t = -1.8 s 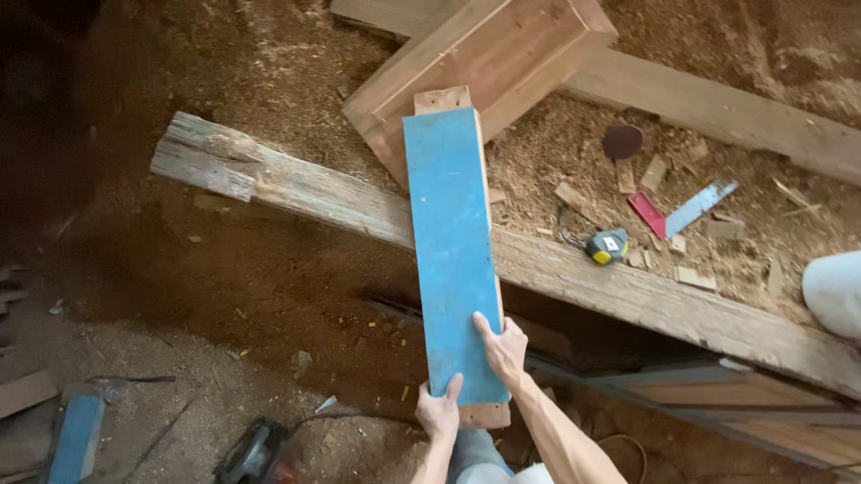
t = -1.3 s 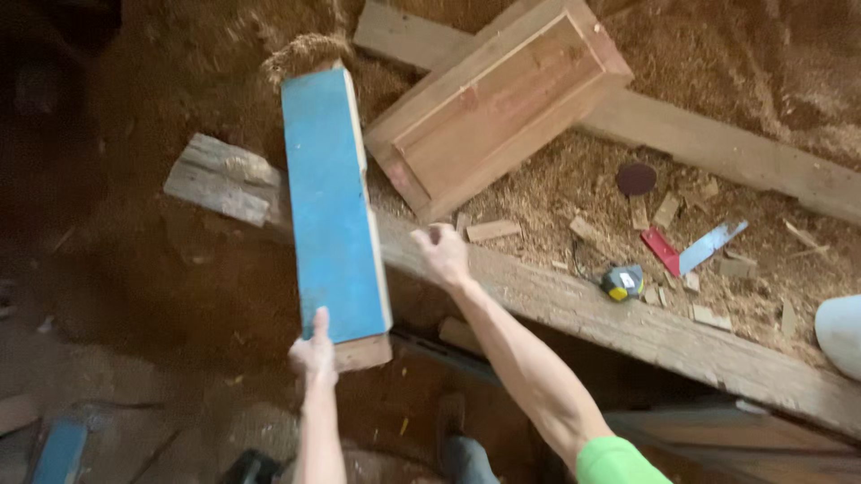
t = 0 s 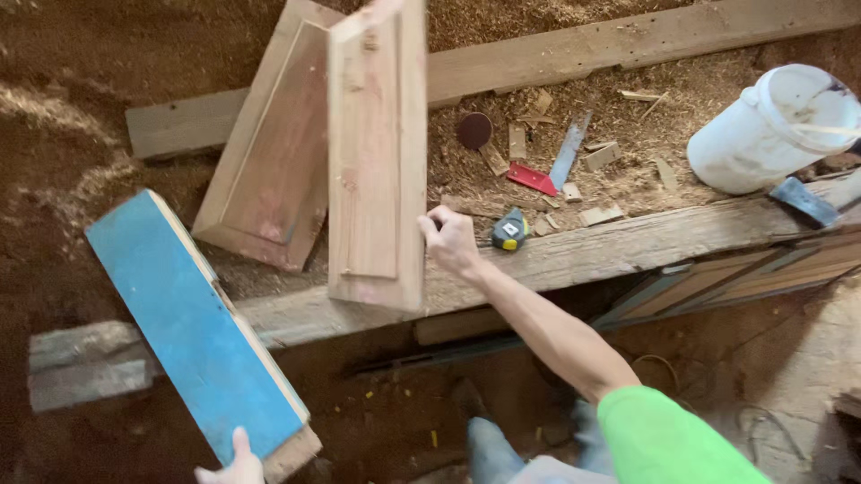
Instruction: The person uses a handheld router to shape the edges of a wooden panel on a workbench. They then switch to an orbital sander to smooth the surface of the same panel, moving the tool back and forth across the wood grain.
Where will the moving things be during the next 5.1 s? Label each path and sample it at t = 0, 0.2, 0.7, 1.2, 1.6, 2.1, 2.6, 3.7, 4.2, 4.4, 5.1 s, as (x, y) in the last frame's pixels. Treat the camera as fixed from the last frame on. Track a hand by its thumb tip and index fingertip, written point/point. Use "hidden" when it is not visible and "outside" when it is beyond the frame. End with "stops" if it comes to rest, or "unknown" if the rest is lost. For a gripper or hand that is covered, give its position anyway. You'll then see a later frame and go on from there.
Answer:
light wooden raised panel: (378, 161) (418, 196) (430, 227) (440, 250) (465, 252) (469, 248) (507, 213) (464, 231) (459, 240) (447, 241) (438, 131)
left hand: (234, 429)/(220, 450) (331, 370)/(298, 375) (411, 350)/(386, 354) (428, 364)/(391, 372) (471, 364)/(429, 375) (416, 348)/(408, 350) (549, 379)/(545, 372) (433, 347)/(428, 347) (427, 336)/(420, 335) (424, 337)/(423, 349) (406, 342)/(386, 340)
right hand: (420, 215)/(423, 222) (436, 262)/(443, 269) (493, 286)/(492, 290) (491, 225)/(497, 199) (539, 229)/(538, 239) (542, 332)/(530, 340) (539, 331)/(524, 338) (533, 307)/(536, 322) (524, 302)/(525, 307) (520, 307)/(524, 316) (486, 220)/(498, 230)

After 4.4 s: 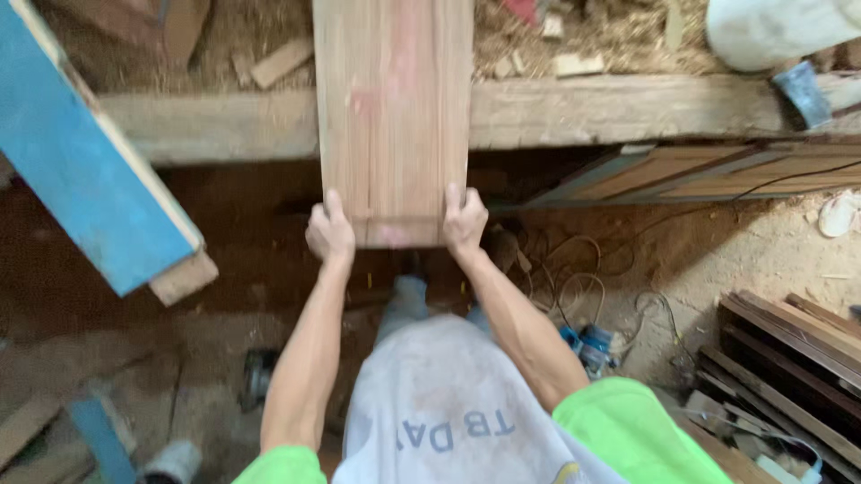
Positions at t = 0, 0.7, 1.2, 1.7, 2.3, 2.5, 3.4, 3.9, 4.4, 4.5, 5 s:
light wooden raised panel: (394, 87) outside outside stops
white plastic bucket with stick: (780, 27) (780, 27) (780, 27) (780, 27) (780, 27) (780, 27) (759, 29) hidden hidden hidden hidden
left hand: (333, 194)/(334, 208) (297, 189)/(278, 182) (301, 304)/(303, 304) (304, 328)/(305, 325) (272, 200)/(269, 193) (328, 171)/(326, 160) (576, 63)/(549, 74) (587, 80)/(564, 90) (613, 90)/(584, 108) (620, 90)/(588, 107) (581, 121)/(558, 133)
right hand: (453, 186)/(456, 199) (443, 64)/(456, 84) (378, 161)/(396, 160) (416, 173)/(422, 175) (418, 230)/(421, 225) (446, 223)/(450, 222) (849, 32)/(843, 38) unknown

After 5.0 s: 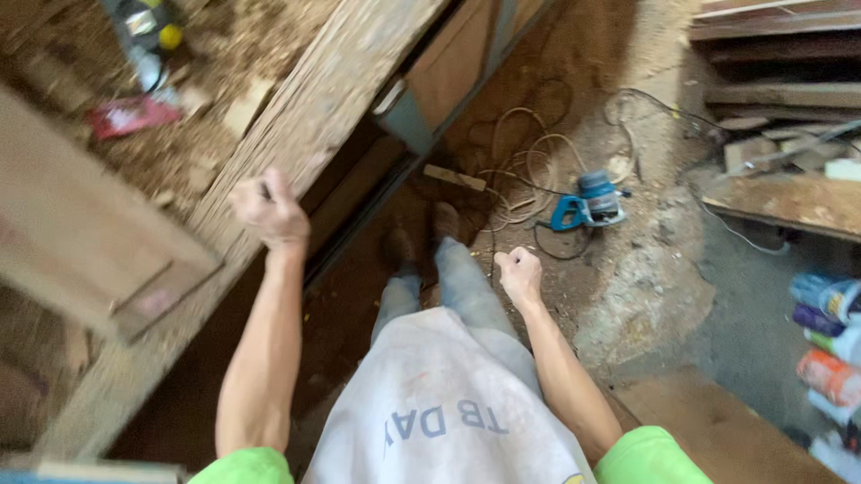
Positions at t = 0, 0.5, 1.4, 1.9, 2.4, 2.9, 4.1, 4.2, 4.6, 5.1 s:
narrow pale wooden rail: (352, 188) (352, 188) (322, 162) (293, 168) (206, 250) (14, 277) outside outside stops
left hand: (281, 174)/(283, 191) (335, 279)/(356, 278) (343, 250)/(354, 242) (343, 263)/(343, 262) (286, 264)/(224, 279) (102, 360)/outside (159, 378)/(163, 370) (206, 374)/(225, 375) (402, 337)/(394, 358) (457, 334)/(447, 323)
right hand: (502, 254)/(508, 266) (445, 207)/(458, 207) (279, 194)/(273, 183) (268, 203)/(252, 192) (222, 288)/(204, 272) (57, 382)/(45, 331) (276, 344)/(278, 322) (346, 335)/(341, 323) (508, 326)/(502, 328) (525, 261)/(528, 262)

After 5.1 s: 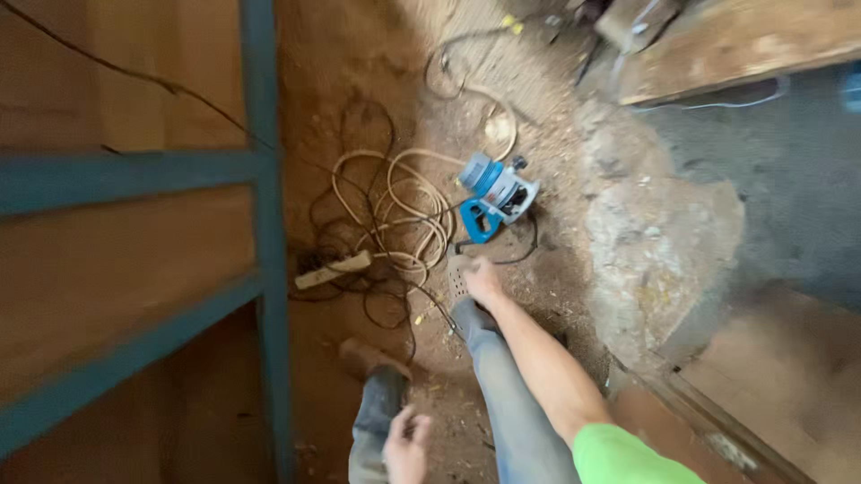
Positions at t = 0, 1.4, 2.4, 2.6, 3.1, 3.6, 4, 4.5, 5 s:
blue handheld router: (494, 195) (446, 352) outside outside outside outside outside outside outside
left hand: (423, 419)/(411, 408) outside outside outside outside outside outside outside outside
right hand: (462, 267)/(469, 262) (463, 361)/(456, 348) outside outside outside outside outside outside outside

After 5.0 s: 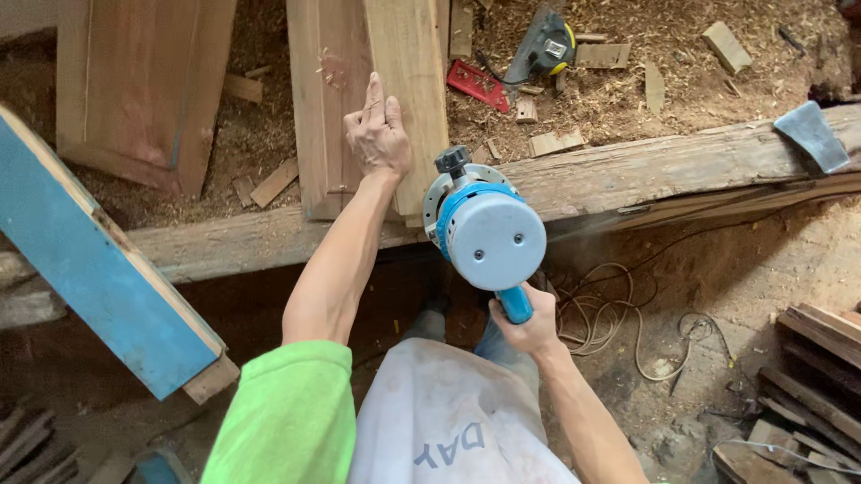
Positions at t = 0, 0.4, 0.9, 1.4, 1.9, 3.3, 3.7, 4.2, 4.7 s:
narrow pale wooden rail: (408, 81) (405, 64) (404, 53) (404, 52) (407, 57) (399, 40) (397, 21) (392, 38) (397, 35)
blue handheld router: (486, 234) (475, 221) (472, 215) (472, 205) (472, 182) (463, 93) (460, 47) outside outside
left hand: (395, 100)/(375, 75) (398, 98)/(376, 74) (398, 99)/(377, 75) (397, 99)/(376, 74) (398, 100)/(378, 74) (394, 105)/(381, 80) (404, 107)/(381, 82) (434, 115)/(374, 74) (434, 124)/(374, 77)
right hand: (493, 301)/(497, 283) (483, 293)/(491, 286) (480, 289)/(490, 284) (476, 281)/(486, 274) (474, 265)/(484, 259) (464, 194)/(475, 189) (457, 159)/(469, 155) (450, 95)/(455, 77) (443, 51)/(454, 46)

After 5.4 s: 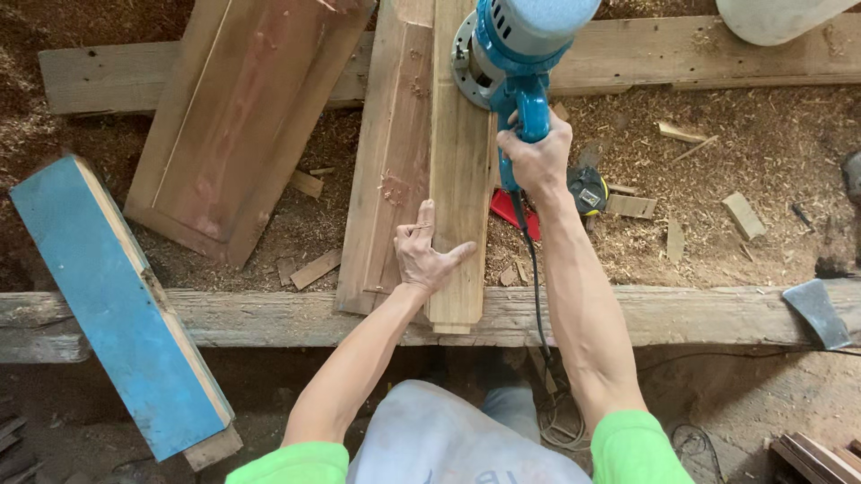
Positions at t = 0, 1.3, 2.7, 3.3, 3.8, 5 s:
narrow pale wooden rail: (461, 161) (467, 156) (396, 259) (421, 262) (415, 204) (437, 170)
blue handheld router: (521, 47) outside (684, 394) (695, 401) (683, 408) (512, 318)
left hand: (476, 250)/(425, 200) (477, 248)/(428, 200) (353, 285)/(338, 246) (441, 278)/(404, 223) (452, 241)/(395, 187) (424, 180)/(405, 157)
right hand: (501, 133)/(510, 124) (508, 39)/(516, 23) (655, 445)/(671, 428) (670, 460)/(686, 437) (655, 473)/(672, 441) (509, 386)/(521, 374)

